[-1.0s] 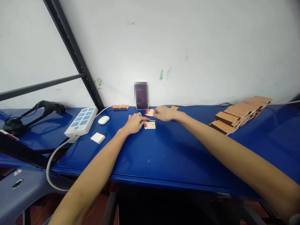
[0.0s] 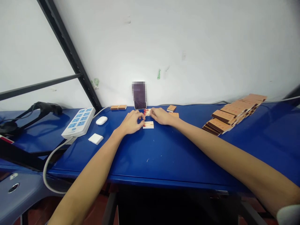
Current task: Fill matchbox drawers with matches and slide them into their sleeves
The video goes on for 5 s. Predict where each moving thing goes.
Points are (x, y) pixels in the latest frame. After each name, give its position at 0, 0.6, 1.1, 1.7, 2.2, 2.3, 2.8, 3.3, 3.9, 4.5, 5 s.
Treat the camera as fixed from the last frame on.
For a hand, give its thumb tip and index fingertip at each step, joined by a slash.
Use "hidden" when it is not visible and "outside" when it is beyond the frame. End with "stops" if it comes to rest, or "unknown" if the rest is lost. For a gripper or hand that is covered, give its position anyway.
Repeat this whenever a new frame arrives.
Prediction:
left hand: (144, 121)/(144, 121) (143, 119)/(143, 117) (143, 119)/(143, 119) (144, 122)/(145, 120) (141, 118)/(143, 118) (141, 119)/(143, 119) (140, 117)/(141, 120) (143, 122)/(144, 124) (140, 117)/(141, 118) (141, 116)/(144, 115) (147, 124)/(148, 120)
right hand: (151, 114)/(152, 116) (149, 118)/(150, 119) (152, 115)/(151, 117) (153, 115)/(151, 116) (152, 116)/(152, 118) (152, 116)/(152, 118) (152, 121)/(154, 123) (150, 118)/(151, 119) (150, 114)/(151, 116) (153, 117)/(156, 120) (156, 117)/(157, 118)

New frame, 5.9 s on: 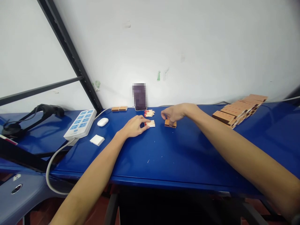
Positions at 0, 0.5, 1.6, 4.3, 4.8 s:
brown matchbox sleeve: (171, 124) (159, 123) (162, 122) (218, 121) (219, 120)
left hand: (149, 126)/(151, 121) (149, 126)/(150, 122) (151, 126)/(155, 120) (149, 120)/(149, 121) (142, 119)/(140, 119)
right hand: (172, 125)/(167, 121) (162, 127)/(156, 120) (166, 125)/(159, 119) (226, 127)/(218, 123) unknown

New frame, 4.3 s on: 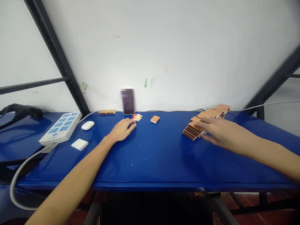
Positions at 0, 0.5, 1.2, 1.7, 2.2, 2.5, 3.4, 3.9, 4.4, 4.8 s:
empty white matchbox drawer: (80, 144) (80, 144) (108, 140) (136, 130) (138, 134) (138, 134) (142, 142) stops
bunch of red-tipped matches: (137, 117) (137, 117) (137, 117) (136, 118) (135, 119) (133, 120) (139, 126) (140, 128) stops
left hand: (136, 125)/(136, 126) (129, 123)/(128, 124) (114, 134)/(116, 134) (141, 133)/(138, 130) (134, 127)/(137, 128) (127, 125)/(132, 126) (137, 138)/(141, 138) (134, 130)/(135, 131) (136, 133)/(136, 134) (137, 133)/(136, 134)

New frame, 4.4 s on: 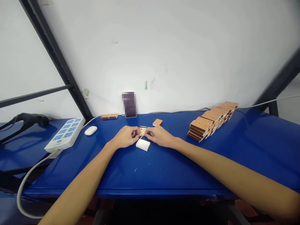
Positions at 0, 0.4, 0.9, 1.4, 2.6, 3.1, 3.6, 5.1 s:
right hand: (146, 135)/(147, 137) (147, 135)/(147, 137) (148, 136)/(149, 137) (149, 138)/(150, 140) (149, 139)/(150, 141) (146, 144)/(147, 144) (149, 136)/(149, 138) (151, 136)/(148, 138)

